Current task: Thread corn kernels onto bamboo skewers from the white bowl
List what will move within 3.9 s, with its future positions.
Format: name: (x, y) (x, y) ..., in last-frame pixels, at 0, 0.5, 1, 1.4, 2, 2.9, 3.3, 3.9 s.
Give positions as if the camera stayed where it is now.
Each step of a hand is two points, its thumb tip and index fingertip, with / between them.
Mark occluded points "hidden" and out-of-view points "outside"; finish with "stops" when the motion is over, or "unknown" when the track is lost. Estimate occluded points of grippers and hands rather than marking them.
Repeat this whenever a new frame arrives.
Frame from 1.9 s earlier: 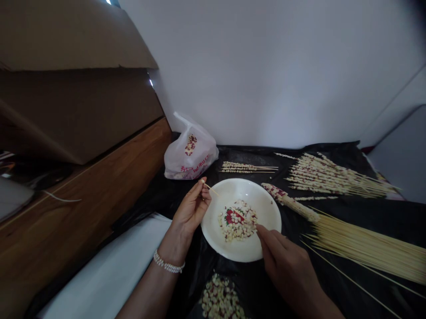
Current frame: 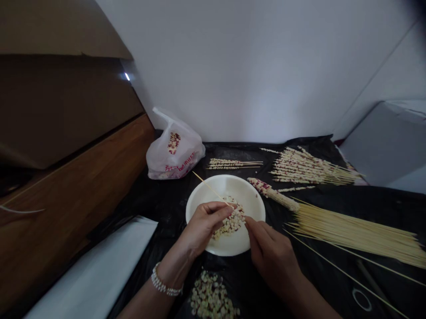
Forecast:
left hand: (232, 207)/(233, 209) (224, 203)/(227, 195) (213, 198)/(217, 192) (214, 205)/(216, 190) (186, 184)/(188, 180) (187, 184)/(186, 178) stops

